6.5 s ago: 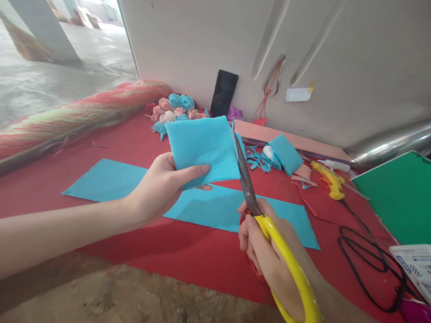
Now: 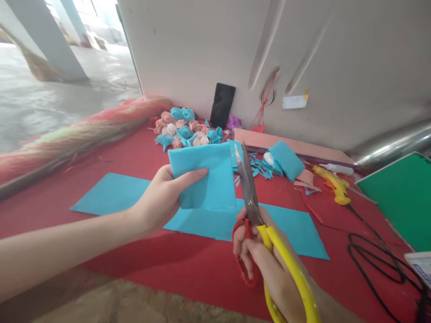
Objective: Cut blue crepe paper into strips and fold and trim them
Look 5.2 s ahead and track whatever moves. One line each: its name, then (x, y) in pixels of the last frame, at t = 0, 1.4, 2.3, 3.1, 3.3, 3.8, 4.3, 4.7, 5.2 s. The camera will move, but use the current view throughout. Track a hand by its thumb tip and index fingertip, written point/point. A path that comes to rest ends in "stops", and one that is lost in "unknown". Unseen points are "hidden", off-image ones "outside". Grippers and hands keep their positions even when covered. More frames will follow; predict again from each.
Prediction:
folded blue crepe paper square: (205, 176) (203, 174) (207, 181) (199, 167) (199, 166) (200, 169) (202, 171) (202, 173) (203, 175)
scissors with yellow and red handles: (260, 230) (241, 217) (243, 216) (246, 208) (243, 215) stops
left hand: (211, 167)/(214, 165) (207, 165)/(204, 164) (213, 172)/(209, 173) (210, 160)/(206, 150) (208, 157)/(205, 150) (207, 161)/(207, 154) (206, 163)/(208, 157) (207, 164)/(208, 159) (207, 165)/(209, 161)
right hand: (238, 224)/(233, 219) (225, 214)/(217, 221) (228, 208)/(224, 226) (230, 206)/(223, 205) (227, 211)/(220, 212) (228, 213)/(221, 211) (229, 213)/(218, 209) (227, 215)/(217, 213) (227, 213)/(217, 218)

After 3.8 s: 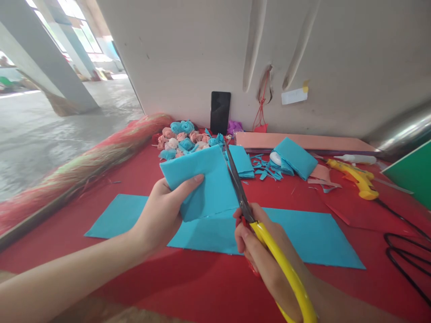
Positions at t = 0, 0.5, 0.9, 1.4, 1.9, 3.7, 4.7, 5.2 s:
folded blue crepe paper square: (203, 183) (205, 185) (205, 187) (207, 188) (207, 188) (208, 190) (210, 196) (210, 196)
left hand: (208, 174)/(209, 166) (208, 176)/(210, 168) (208, 177)/(210, 171) (209, 178)/(212, 172) (209, 177)/(212, 174) (211, 181)/(210, 179) (212, 184)/(211, 184) (212, 183)/(210, 183)
right hand: (239, 225)/(231, 224) (239, 225)/(228, 221) (238, 227)/(227, 226) (237, 226)/(228, 233) (237, 235)/(228, 232) unknown

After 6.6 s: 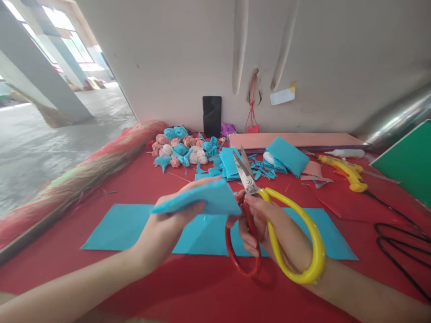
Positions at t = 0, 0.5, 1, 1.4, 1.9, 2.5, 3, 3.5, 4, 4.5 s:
folded blue crepe paper square: (201, 197) (218, 229) (223, 231) (209, 201) (209, 231) (213, 219) (207, 204) (175, 172) stops
scissors with yellow and red handles: (261, 203) (276, 197) (279, 201) (280, 188) (274, 198) (269, 203) (278, 199) (257, 226) (255, 235) (256, 236)
left hand: (206, 195)/(216, 193) (193, 188)/(189, 153) (234, 225)/(230, 217) (216, 198)/(215, 192) (195, 210)/(220, 221) (227, 221)/(228, 200) (224, 213)/(220, 195) (199, 180)/(190, 167) (200, 185)/(188, 163) (197, 183)/(189, 167)
right hand: (243, 192)/(243, 200) (243, 210)/(246, 192) (243, 213)/(251, 192) (260, 184)/(255, 186) (241, 213)/(245, 199) (239, 222)/(241, 200) (244, 202)/(249, 193) (239, 231)/(228, 219) (233, 233)/(225, 231) (235, 232)/(228, 233)

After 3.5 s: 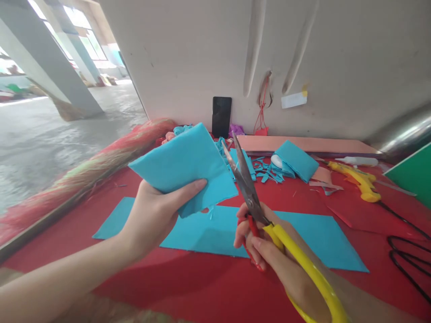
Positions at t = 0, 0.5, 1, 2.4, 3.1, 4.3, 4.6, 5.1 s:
folded blue crepe paper square: (189, 170) (188, 169) (189, 171) (185, 169) (188, 170) (188, 171) (194, 176) (195, 176)
scissors with yellow and red handles: (266, 228) (264, 237) stops
left hand: (212, 179)/(202, 165) (213, 183)/(201, 162) (210, 182)/(202, 166) (205, 175)/(194, 151) (207, 176)/(195, 152) (207, 176)/(197, 155) (212, 183)/(203, 165) (212, 182)/(206, 163)
right hand: (248, 232)/(236, 219) (241, 234)/(233, 231) (243, 233)/(236, 233) (243, 235)/(236, 231) (244, 235)/(237, 231) (240, 233)/(234, 233) stops

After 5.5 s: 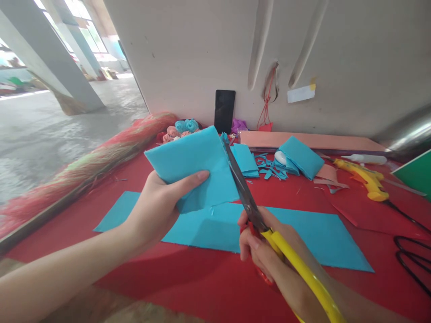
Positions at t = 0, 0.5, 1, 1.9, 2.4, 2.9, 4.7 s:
folded blue crepe paper square: (196, 169) (200, 174) (201, 176) (206, 181) (207, 183) (205, 182) (210, 191)
left hand: (210, 167)/(203, 149) (213, 174)/(206, 158) (214, 176)/(211, 161) (218, 181)/(212, 164) (220, 181)/(212, 163) (217, 180)/(208, 161) (224, 189)/(218, 172)

